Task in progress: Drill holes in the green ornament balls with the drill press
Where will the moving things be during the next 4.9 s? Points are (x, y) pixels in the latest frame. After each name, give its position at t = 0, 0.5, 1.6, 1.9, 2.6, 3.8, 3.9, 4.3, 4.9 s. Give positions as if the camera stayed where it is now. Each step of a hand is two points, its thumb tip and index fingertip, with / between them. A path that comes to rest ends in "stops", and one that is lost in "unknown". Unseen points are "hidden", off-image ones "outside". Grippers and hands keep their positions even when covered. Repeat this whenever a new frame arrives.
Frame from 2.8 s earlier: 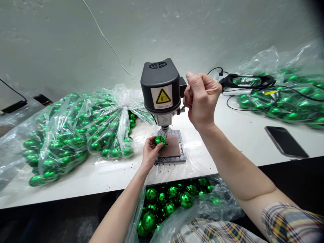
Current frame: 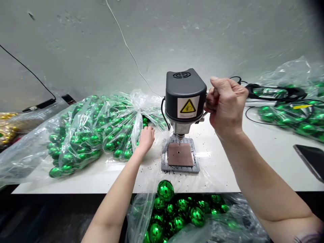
shiny green ornament ball: (177, 172) (172, 207) stops
shiny green ornament ball: hidden (153, 124) (178, 148) (179, 149) (181, 149) (179, 150) (175, 154) (174, 229) (174, 229)
drill press feed lever: (212, 107) (212, 105) (211, 103) (211, 103) (214, 106) (215, 113) (214, 109) (210, 110) (215, 109)
left hand: (154, 131)/(155, 135) (154, 126)/(151, 122) (179, 152)/(176, 142) (181, 152)/(177, 142) (184, 154)/(177, 144) (183, 155)/(176, 146) (181, 163)/(175, 153) (152, 139)/(152, 138) (149, 131)/(148, 126)
right hand: (211, 76)/(219, 99) (211, 77)/(218, 98) (212, 63)/(216, 89) (215, 63)/(217, 89) (217, 70)/(221, 99) (214, 91)/(222, 115) (213, 80)/(223, 105) (213, 82)/(221, 106) (214, 80)/(222, 105)

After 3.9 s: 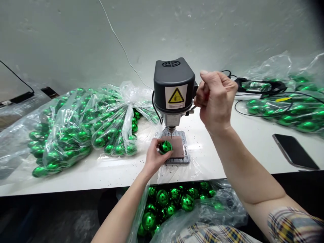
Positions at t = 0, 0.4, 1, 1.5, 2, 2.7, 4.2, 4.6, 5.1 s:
shiny green ornament ball: (166, 146) (163, 214) stops
shiny green ornament ball: hidden hidden (136, 120) (163, 144) (158, 143) (164, 144) (173, 142) stops
left hand: (173, 155)/(167, 146) (144, 134)/(144, 133) (140, 126)/(140, 120) (160, 140)/(160, 139) (153, 138)/(159, 138) (164, 143)/(162, 137) (178, 148)/(172, 137) (178, 147)/(171, 138) (177, 146)/(172, 135)
right hand: (201, 69)/(210, 95) (201, 72)/(208, 96) (202, 69)/(209, 95) (206, 62)/(210, 93) (204, 67)/(209, 94) (206, 62)/(209, 93) (202, 49)/(207, 79) (203, 55)/(207, 83) (206, 54)/(209, 84)

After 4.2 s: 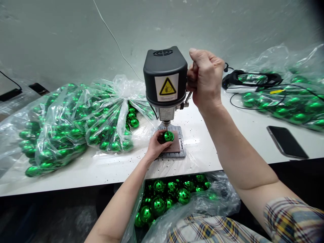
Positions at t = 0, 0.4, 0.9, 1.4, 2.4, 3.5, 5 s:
shiny green ornament ball: (168, 137) (167, 137) (167, 137) (167, 137) (166, 136) (166, 138) (169, 194)
drill press feed lever: (192, 86) (191, 87) (191, 88) (192, 88) (193, 92) (192, 111) (192, 94)
left hand: (173, 143)/(167, 132) (174, 142)/(166, 133) (173, 141)/(168, 130) (171, 142)/(167, 132) (170, 140)/(166, 129) (170, 143)/(166, 132) (144, 122)/(141, 118)
right hand: (193, 34)/(200, 69) (195, 41)/(200, 73) (198, 39)/(202, 74) (194, 45)/(201, 74) (193, 51)/(202, 84) (195, 100)/(204, 122) (195, 65)/(202, 93)

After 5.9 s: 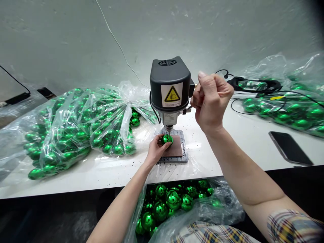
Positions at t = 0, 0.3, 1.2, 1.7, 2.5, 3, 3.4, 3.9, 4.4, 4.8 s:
shiny green ornament ball: (167, 140) (166, 139) (169, 141) (169, 142) (146, 225) stops
shiny green ornament ball: hidden hidden hidden hidden hidden (146, 128) (159, 141) (165, 141) (166, 140) (168, 142)
drill press feed lever: (198, 101) (198, 101) (197, 112) (195, 121) (195, 99) (197, 97) (198, 99) (199, 99) (196, 95) (197, 95)
left hand: (171, 143)/(165, 135) (170, 141)/(164, 134) (175, 146)/(167, 137) (175, 146)/(167, 137) (145, 128)/(145, 128) (145, 125)/(146, 125) (160, 140)/(158, 136) (169, 145)/(162, 137) (170, 141)/(164, 136) (173, 146)/(166, 139)
right hand: (200, 71)/(205, 98) (200, 70)/(205, 98) (200, 93)/(205, 116) (191, 125)/(204, 137) (197, 73)/(206, 96) (199, 71)/(206, 96) (201, 66)/(207, 95) (201, 65)/(206, 93) (200, 50)/(201, 81) (200, 52)/(204, 84)

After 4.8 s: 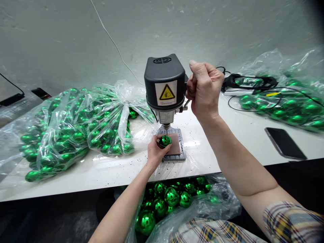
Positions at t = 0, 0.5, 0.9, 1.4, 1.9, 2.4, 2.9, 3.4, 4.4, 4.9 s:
shiny green ornament ball: (165, 141) (167, 140) (166, 140) (166, 139) (146, 196) (146, 196) (146, 196) (146, 196) hidden hidden
shiny green ornament ball: hidden hidden hidden hidden hidden hidden (148, 134) (162, 138) (167, 140) (167, 139)
drill press feed lever: (192, 93) (193, 103) (191, 119) (192, 107) (189, 98) (192, 97) (194, 97) (193, 94) (193, 94) (193, 114)
left hand: (171, 144)/(164, 138) (172, 143)/(165, 135) (172, 143)/(165, 137) (171, 144)/(164, 138) (136, 126)/(136, 125) (131, 124)/(130, 121) (148, 132)/(148, 129) (166, 143)/(160, 134) (172, 143)/(165, 135) (173, 143)/(165, 135)
right hand: (194, 48)/(198, 82) (194, 78)/(200, 104) (192, 116)/(202, 132) (194, 88)/(200, 112) (192, 69)/(199, 95) (191, 69)/(198, 95) (194, 66)/(200, 93) (193, 59)/(200, 87) (195, 57)/(200, 87) (193, 108)/(201, 127)

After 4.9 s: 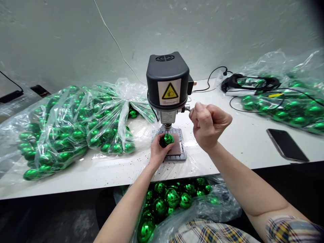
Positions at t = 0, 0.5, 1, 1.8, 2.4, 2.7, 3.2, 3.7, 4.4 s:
shiny green ornament ball: (168, 139) (167, 140) (162, 156) (151, 193) stops
shiny green ornament ball: hidden hidden hidden (133, 115) (159, 137) (166, 137) (170, 139) (169, 139) (167, 139)
drill press feed lever: (196, 115) (193, 122) (194, 96) (192, 94) (198, 95) (199, 95) (198, 96) (197, 112) (193, 120)
left hand: (173, 144)/(166, 135) (173, 144)/(165, 136) (162, 159)/(157, 152) (137, 116)/(134, 114) (161, 141)/(157, 133) (164, 140)/(162, 132) (172, 143)/(166, 134) (172, 143)/(166, 134) (172, 144)/(164, 137)
right hand: (197, 108)/(204, 128) (189, 128)/(204, 140) (195, 64)/(203, 93) (195, 67)/(202, 94) (199, 61)/(202, 90) (205, 55)/(204, 90) (203, 56)/(204, 91) (197, 97)/(204, 120) (188, 126)/(203, 140)

